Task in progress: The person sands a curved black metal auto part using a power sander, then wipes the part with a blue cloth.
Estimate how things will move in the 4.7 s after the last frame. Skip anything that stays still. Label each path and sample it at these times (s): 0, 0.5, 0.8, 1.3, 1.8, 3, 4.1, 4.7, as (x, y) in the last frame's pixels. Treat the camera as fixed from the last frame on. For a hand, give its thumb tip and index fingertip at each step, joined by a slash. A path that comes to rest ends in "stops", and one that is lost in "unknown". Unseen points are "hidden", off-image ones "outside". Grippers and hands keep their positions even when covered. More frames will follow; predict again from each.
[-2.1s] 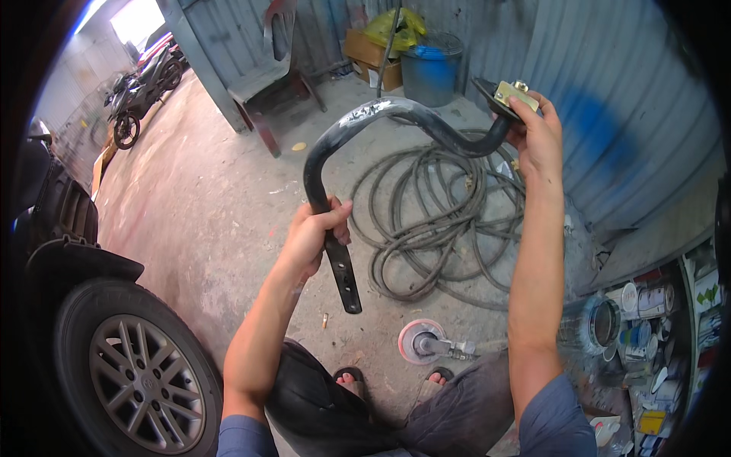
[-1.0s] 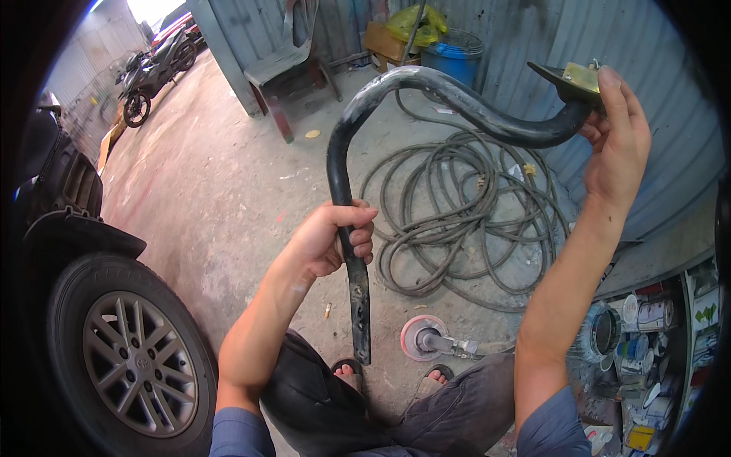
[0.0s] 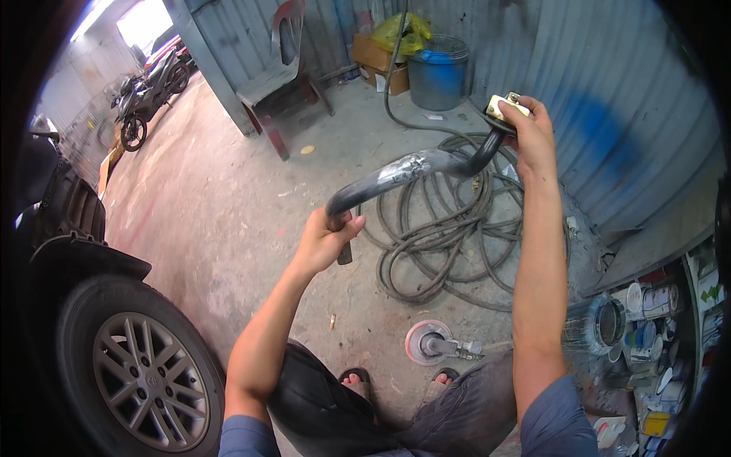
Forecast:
curved black metal auto part: (405, 169) (405, 178) (415, 185) (412, 165) (401, 195) (402, 215) (406, 226) (402, 235)
left hand: (363, 217)/(343, 229) (362, 219)/(348, 226) (363, 221)/(355, 224) (335, 199)/(323, 214) (318, 210)/(306, 217) (322, 223)/(312, 225) (320, 225)/(309, 224) (313, 225)/(302, 224)
right hand: (500, 100)/(513, 97) (497, 101)/(508, 98) (497, 103)/(510, 102) (480, 145)/(490, 129) (421, 191)/(422, 183) (412, 204)/(416, 200) (421, 206)/(424, 198) (415, 225)/(413, 220)

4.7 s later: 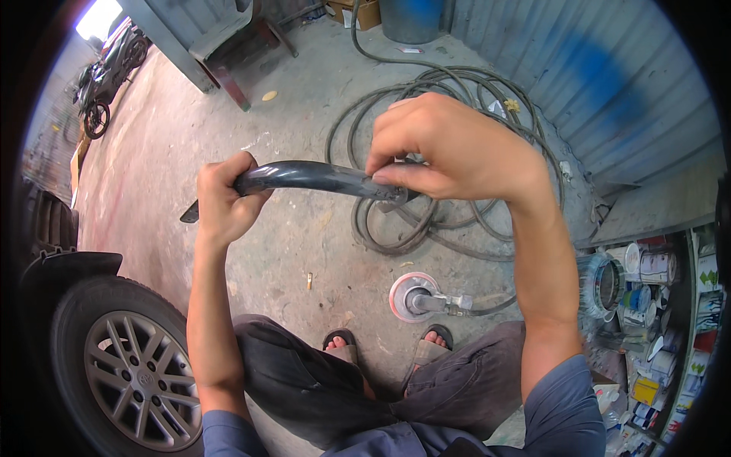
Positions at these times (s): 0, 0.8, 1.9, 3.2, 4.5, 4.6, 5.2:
curved black metal auto part: (371, 186) (378, 196) (367, 183) (372, 186) (339, 188) (335, 183) (309, 63)
left hand: (263, 184)/(249, 184) (268, 185)/(251, 189) (267, 184)/(250, 189) (269, 184)/(253, 191) (230, 166)/(217, 193) (231, 165)/(220, 188) (269, 152)/(257, 167)
right hand: (386, 176)/(383, 167) (380, 176)/(383, 171) (369, 165)/(371, 159) (374, 163)/(369, 162) (425, 94)/(417, 79) (426, 88)/(422, 70) (452, 68)/(431, 73)

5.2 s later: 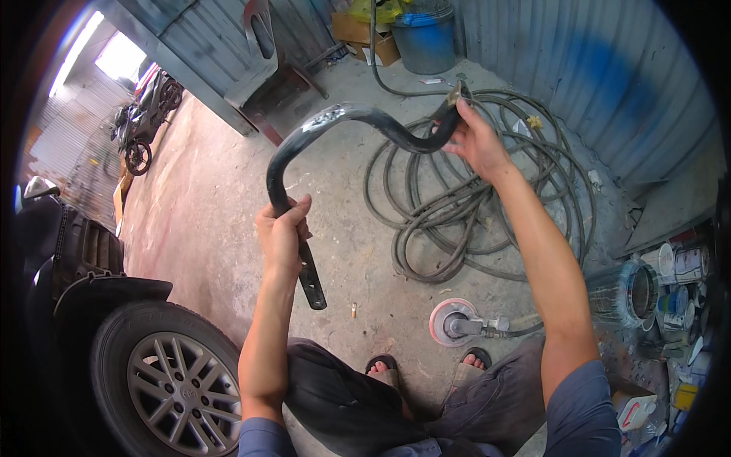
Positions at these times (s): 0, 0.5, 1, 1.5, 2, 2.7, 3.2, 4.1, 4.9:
curved black metal auto part: (331, 115) (329, 114) (324, 120) (334, 133) (372, 207) (429, 271) (418, 284) (426, 293) (446, 310)
power sander with pink disc: (457, 324) (457, 324) (457, 324) (457, 324) (454, 323) (482, 289) (454, 275) (455, 274) (472, 283)
left hand: (306, 197)/(296, 210) (318, 203)/(304, 213) (313, 200)/(303, 216) (320, 206)/(310, 229) (339, 251)/(327, 268) (398, 293)/(389, 298) (398, 301)/(390, 304) (400, 307)/(397, 305) (404, 314)/(401, 313)
right hand: (459, 101)/(444, 107) (455, 96)/(445, 108) (449, 99)/(443, 115) (448, 104)/(439, 124) (460, 334)/(454, 304) (482, 295)/(500, 274) (460, 270)/(470, 248) (461, 272)/(469, 247) (475, 289)/(480, 265)

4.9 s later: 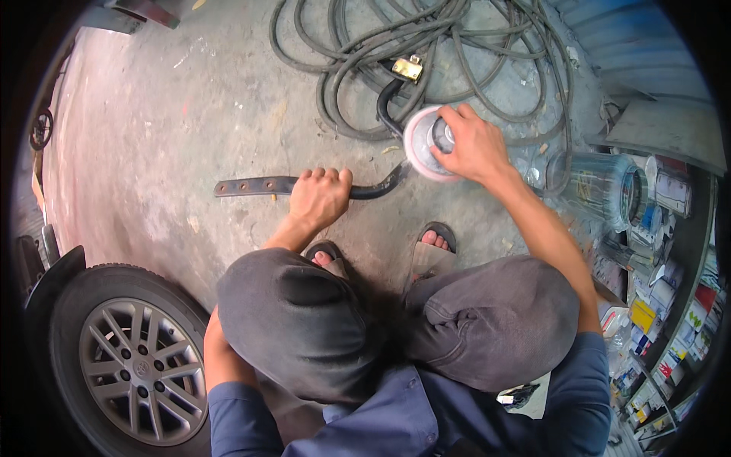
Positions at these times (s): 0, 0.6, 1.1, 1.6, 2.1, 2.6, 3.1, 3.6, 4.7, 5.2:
curved black metal auto part: (395, 177) (400, 170) (357, 106) (329, 94) (308, 128) (311, 119) (324, 105) (328, 112) (328, 114) (323, 114)
power sander with pink disc: (436, 141) (440, 139) (462, 128) (405, 107) (360, 106) (369, 104) (412, 111) (419, 179) (420, 197) (426, 198)
left hand: (339, 186)/(335, 186) (344, 193)/(341, 186) (346, 161)/(334, 180) (331, 165)/(316, 187) (331, 166)/(319, 188) (329, 166)/(315, 186) (320, 163)/(309, 185) (311, 164)/(325, 180) (335, 214)/(349, 196) (349, 228)/(354, 224)
right hand: (436, 148)/(443, 118) (440, 146)/(458, 121) (450, 132)/(475, 110) (393, 104)/(414, 71) (352, 110)/(355, 74) (360, 109)/(357, 89) (409, 120)/(421, 86) (424, 192)/(429, 160) (422, 209)/(422, 176) (426, 209)/(427, 177)

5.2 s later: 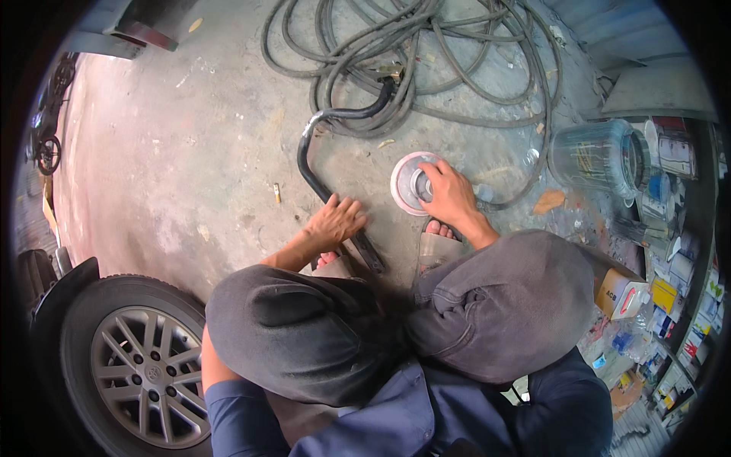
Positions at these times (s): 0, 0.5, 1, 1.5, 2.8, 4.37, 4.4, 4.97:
curved black metal auto part: (316, 119) (310, 118) (320, 154) (316, 180) hidden (315, 156) stops
power sander with pink disc: (419, 184) (415, 186) (420, 174) (375, 108) (348, 121) (348, 115) (350, 110) (338, 104)
left hand: (352, 227)/(356, 222) (337, 224)/(341, 216) (260, 37)/(266, 81) outside/(288, 17) unknown
right hand: (425, 199)/(422, 167) (422, 201)/(419, 169) (422, 187)/(419, 157) (382, 110)/(377, 70) (347, 94)/(345, 81) (328, 84)/(329, 74) (327, 81)/(327, 72) (353, 92)/(342, 79)

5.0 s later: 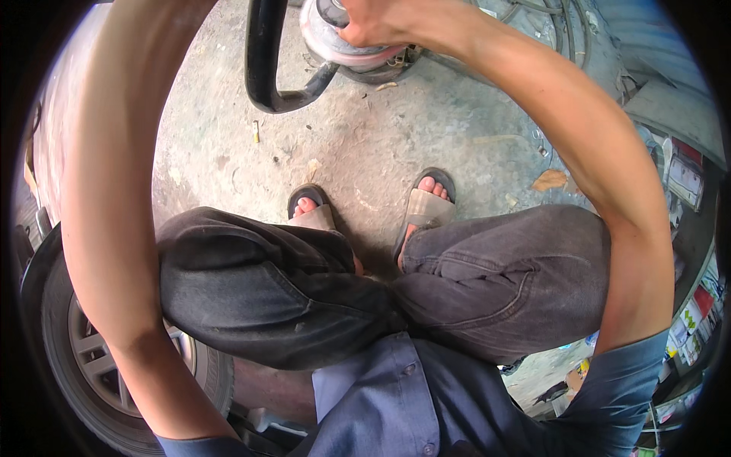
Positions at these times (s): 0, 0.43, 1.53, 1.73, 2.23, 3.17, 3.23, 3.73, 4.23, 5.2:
power sander with pink disc: (343, 32) (338, 38) (343, 29) (331, 35) (331, 32) (329, 57) (330, 57) (332, 43) (324, 37) (324, 36)
right hand: (365, 21)/(352, 5) (356, 31)/outside (338, 32)/outside (338, 32)/(341, 4) (341, 19)/(335, 8) (301, 21)/(307, 18) (305, 21)/(311, 18) (335, 18)/(336, 14) (334, 18)/(328, 11) (333, 16)/(324, 6)

